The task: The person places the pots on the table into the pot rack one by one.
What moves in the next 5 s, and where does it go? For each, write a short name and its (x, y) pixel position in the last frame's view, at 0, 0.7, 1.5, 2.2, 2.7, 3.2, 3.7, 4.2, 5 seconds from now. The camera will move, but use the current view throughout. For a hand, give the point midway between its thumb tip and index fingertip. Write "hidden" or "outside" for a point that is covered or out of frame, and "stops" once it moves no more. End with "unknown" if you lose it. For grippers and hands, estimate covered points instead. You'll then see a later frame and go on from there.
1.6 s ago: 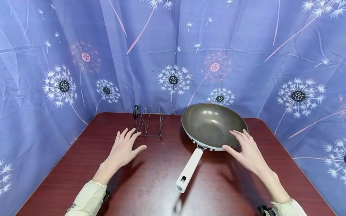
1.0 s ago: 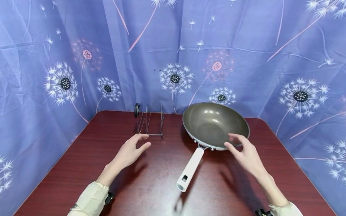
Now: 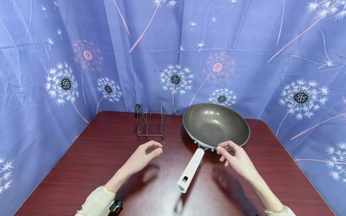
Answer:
left hand: (164, 149) (176, 158) (184, 162) (189, 164) (197, 169) (199, 170) (199, 172) (196, 177) (197, 178)
right hand: (219, 148) (211, 152) (206, 154) (202, 156) (196, 156) (195, 156) (195, 156) (193, 160) (191, 163)

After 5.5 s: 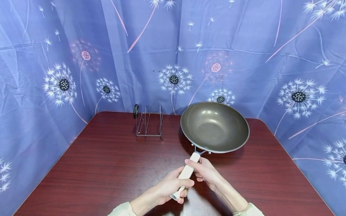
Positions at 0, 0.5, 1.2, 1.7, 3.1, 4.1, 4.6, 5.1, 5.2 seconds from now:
white-handled wok with gray interior: (213, 130) (215, 124) (214, 122) (213, 119) (204, 108) (197, 104) (193, 102) (190, 101) (189, 100)
left hand: (196, 180) (197, 181) (195, 181) (194, 182) (193, 172) (187, 170) (185, 167) (185, 165) (185, 164)
right hand: (190, 163) (191, 162) (190, 161) (189, 161) (187, 151) (181, 148) (179, 148) stops

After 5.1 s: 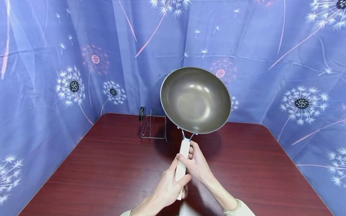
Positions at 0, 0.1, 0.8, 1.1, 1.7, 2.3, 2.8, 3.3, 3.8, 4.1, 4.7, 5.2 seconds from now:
white-handled wok with gray interior: (195, 104) (194, 103) (196, 98) (195, 95) (193, 90) (189, 84) (182, 79) (178, 69) (170, 68) (166, 68) (159, 71) (156, 77)
left hand: (190, 166) (190, 165) (187, 164) (183, 164) (180, 162) (180, 158) (171, 158) (168, 155) (164, 154) (162, 155) (158, 156) (157, 157)
right hand: (183, 149) (183, 149) (183, 147) (180, 147) (176, 144) (174, 143) (167, 141) (165, 137) (159, 137) (158, 138) (154, 138) (152, 140)

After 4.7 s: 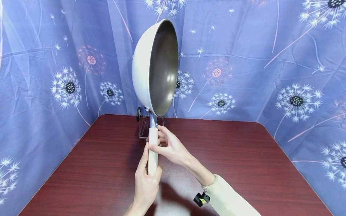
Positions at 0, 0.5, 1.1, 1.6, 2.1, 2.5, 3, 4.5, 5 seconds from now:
white-handled wok with gray interior: (155, 71) (152, 77) (150, 79) (149, 83) (148, 85) (148, 85) (149, 89) (151, 92) (153, 93)
right hand: (151, 137) (150, 140) (149, 140) (149, 143) (148, 144) (148, 145) (148, 146) (153, 141) (156, 142)

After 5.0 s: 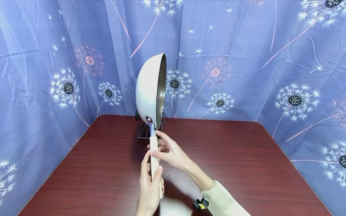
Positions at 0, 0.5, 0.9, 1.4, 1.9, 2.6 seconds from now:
white-handled wok with gray interior: (151, 94) (159, 100) (159, 104) (160, 107) (164, 109) (164, 109)
left hand: (158, 158) (162, 160) (164, 162) (165, 163) (168, 162) (169, 161)
right hand: (154, 142) (157, 145) (158, 146) (160, 147) (163, 147) (162, 147)

